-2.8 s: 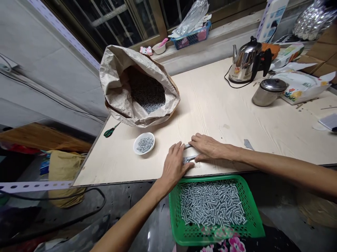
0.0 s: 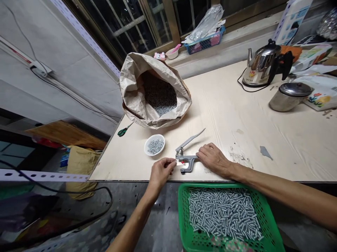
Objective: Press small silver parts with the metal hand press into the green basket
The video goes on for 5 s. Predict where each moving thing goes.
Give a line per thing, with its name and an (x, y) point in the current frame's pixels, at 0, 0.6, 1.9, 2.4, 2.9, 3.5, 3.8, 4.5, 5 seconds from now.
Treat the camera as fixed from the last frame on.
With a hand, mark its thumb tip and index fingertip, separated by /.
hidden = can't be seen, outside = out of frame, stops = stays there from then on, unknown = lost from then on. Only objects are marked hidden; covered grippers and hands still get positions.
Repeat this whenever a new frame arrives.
metal hand press: (189, 157) (188, 158) (190, 160) (196, 157) (184, 155) (182, 154) (182, 155) (183, 157) (183, 152)
left hand: (177, 160)/(176, 162) (184, 166)/(181, 170) (188, 166)/(184, 160) (196, 161)/(196, 158) (177, 154)/(175, 158) (173, 159)/(172, 159) (175, 160)/(174, 164) (178, 167)/(177, 172) (185, 179)/(186, 180)
right hand: (199, 155)/(199, 158) (199, 156)/(198, 159) (202, 162)/(200, 151) (202, 158)/(203, 158) (196, 160)/(190, 142) (194, 158)/(190, 149) (193, 158)/(188, 153) (196, 156)/(189, 153) (200, 152)/(189, 150)

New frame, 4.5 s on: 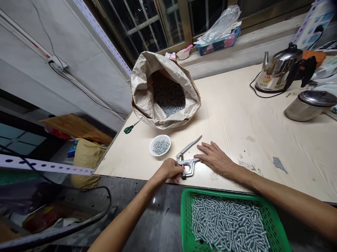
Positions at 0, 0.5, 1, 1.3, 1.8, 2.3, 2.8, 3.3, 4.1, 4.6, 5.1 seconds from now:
metal hand press: (189, 160) (189, 155) (189, 155) (189, 155) (192, 154) (191, 155) (191, 157) (191, 159) (191, 161) (198, 158) (197, 157)
small silver part: hidden hidden hidden hidden hidden (183, 161) (184, 164) (186, 168) (186, 171) hidden hidden
left hand: (183, 170)/(182, 175) (190, 183)/(191, 185) (164, 140)/(165, 143) (165, 137)/(165, 139) (174, 165)/(177, 167) (184, 160)/(183, 161) (187, 163)/(184, 166) (190, 168)/(184, 174) (190, 170)/(184, 176) (200, 164)/(199, 150) (198, 161)/(196, 152)
right hand: (202, 160)/(195, 157) (206, 156)/(196, 153) (206, 156)/(195, 153) (205, 155)/(197, 154) (201, 157)/(199, 152) (203, 155)/(201, 156) (203, 156)/(200, 158) (203, 155)/(203, 159) (204, 163)/(200, 148) (205, 165)/(202, 153) (204, 162)/(201, 153)

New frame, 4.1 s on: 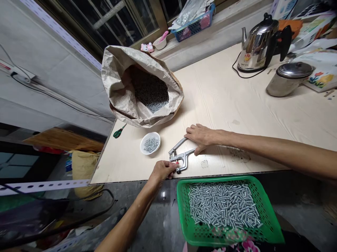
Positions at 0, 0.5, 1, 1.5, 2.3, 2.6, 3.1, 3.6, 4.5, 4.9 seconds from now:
metal hand press: (182, 155) (188, 151) (187, 150) (180, 155) (182, 148) (182, 148) (182, 148) (181, 152) (183, 158) (184, 158)
small silver part: hidden hidden hidden hidden hidden hidden (153, 142) (175, 158) (178, 170) (178, 170)
left hand: (180, 164)/(177, 171) (190, 156)/(188, 143) (188, 153)/(185, 145) (175, 164)/(171, 169) (151, 146)/(151, 147) (151, 146)/(153, 146) (153, 144)/(154, 144) (176, 158)/(175, 160) (182, 169)/(175, 174) (183, 169)/(175, 174)
right hand: (195, 155)/(189, 141) (195, 156)/(192, 145) (194, 153)/(190, 146) (191, 154)/(193, 154) (194, 147)/(196, 148) (194, 146)/(196, 148) (194, 146)/(196, 149) (193, 149)/(196, 152) (194, 153)/(196, 156) (196, 161)/(185, 140)

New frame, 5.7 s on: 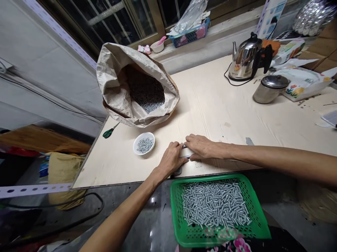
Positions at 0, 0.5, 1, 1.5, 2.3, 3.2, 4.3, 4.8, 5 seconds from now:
metal hand press: (184, 153) (186, 155) (177, 160) (175, 155) (177, 149) (176, 149) stops
left hand: (186, 158)/(185, 148) (187, 157)/(186, 157) (165, 153)/(164, 154) (171, 164)/(166, 170) (168, 164)/(169, 168) (149, 143)/(149, 148) (160, 160)/(163, 163) (164, 153)/(164, 154) (168, 154)/(168, 155)
right hand: (191, 159)/(189, 149) (189, 154)/(190, 155) (192, 166)/(185, 141) (187, 150)/(185, 152) (190, 146)/(191, 150) (190, 146)/(191, 149) (186, 150)/(187, 147) (185, 145)/(185, 150) (184, 145)/(185, 149)

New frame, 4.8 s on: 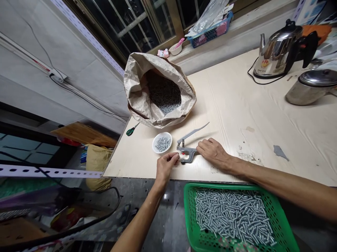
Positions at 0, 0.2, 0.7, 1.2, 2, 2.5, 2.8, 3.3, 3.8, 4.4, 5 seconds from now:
metal hand press: (189, 150) (189, 151) (189, 151) (190, 155) (190, 154) (197, 152) (197, 154) (189, 157) (188, 158) (187, 157) (186, 157)
small silver part: (179, 155) (182, 156) (183, 158) (184, 163) hidden hidden hidden hidden hidden hidden hidden
left hand: (179, 154)/(179, 154) (182, 155)/(182, 156) (184, 157)/(183, 160) (188, 162)/(185, 166) (186, 157)/(183, 159) (199, 155)/(198, 150) (200, 156)/(198, 154) (184, 163)/(179, 170) (181, 168)/(176, 175) (167, 144)/(169, 142) (176, 161)/(175, 165)
right hand: (201, 147)/(200, 152) (200, 148)/(200, 152) (200, 148)/(200, 152) (198, 157)/(196, 145) (202, 155)/(200, 144) (203, 153)/(202, 149) (202, 152)/(203, 152) (199, 156)/(200, 156) (198, 157)/(200, 158) stops

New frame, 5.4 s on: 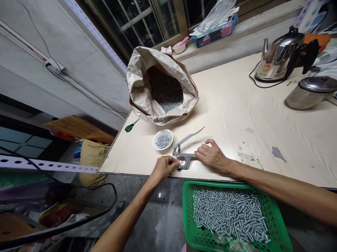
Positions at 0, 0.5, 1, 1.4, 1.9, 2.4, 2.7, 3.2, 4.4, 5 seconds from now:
metal hand press: (185, 155) (186, 159) (181, 155) (182, 155) (186, 159) (187, 159) (192, 157) (193, 155) (182, 158) (182, 157)
small silver part: (178, 162) (180, 169) (181, 170) (181, 169) (181, 170) (181, 170) hidden hidden hidden hidden
left hand: (181, 162)/(178, 166) (185, 170)/(177, 173) (186, 170)/(178, 173) (186, 171)/(178, 172) (184, 169)/(180, 172) (183, 168)/(179, 173) (193, 163)/(192, 150) (196, 158)/(194, 154) (176, 167)/(177, 169) (164, 138)/(164, 138)
right hand: (198, 153)/(198, 157) (196, 157)/(198, 158) (184, 170)/(182, 170) (186, 170)/(182, 171) (200, 166)/(191, 141) (199, 162)/(197, 148) (199, 161)/(198, 150) (200, 156)/(199, 152) (192, 157)/(194, 159) (190, 156)/(194, 158)

